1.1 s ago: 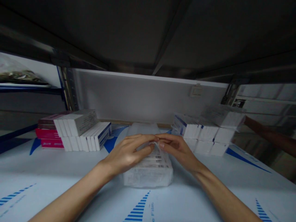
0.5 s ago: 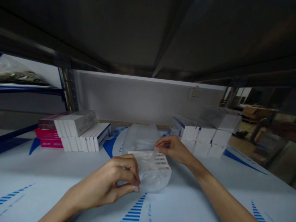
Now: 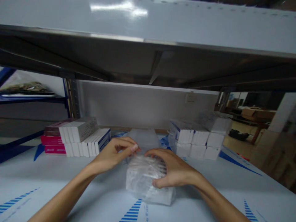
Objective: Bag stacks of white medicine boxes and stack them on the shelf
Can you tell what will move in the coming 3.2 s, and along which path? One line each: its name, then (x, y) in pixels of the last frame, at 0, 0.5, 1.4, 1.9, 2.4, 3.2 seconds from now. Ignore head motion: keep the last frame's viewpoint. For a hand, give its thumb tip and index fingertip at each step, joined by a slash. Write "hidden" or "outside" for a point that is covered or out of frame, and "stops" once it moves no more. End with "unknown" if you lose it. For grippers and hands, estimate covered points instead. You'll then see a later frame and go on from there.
clear plastic bag of white medicine boxes: (149, 179) (181, 182) (201, 129) (199, 118) (199, 123) (206, 123)
left hand: (140, 147)/(139, 157) (163, 151)/(161, 158) (177, 128)/(176, 124) (194, 132)/(190, 127) (192, 133)/(190, 128) (183, 135)/(180, 123)
right hand: (156, 188)/(145, 157) (184, 179)/(177, 158) (195, 116)/(196, 113) (190, 108)/(195, 103) (191, 113)/(192, 109) (188, 133)/(183, 128)

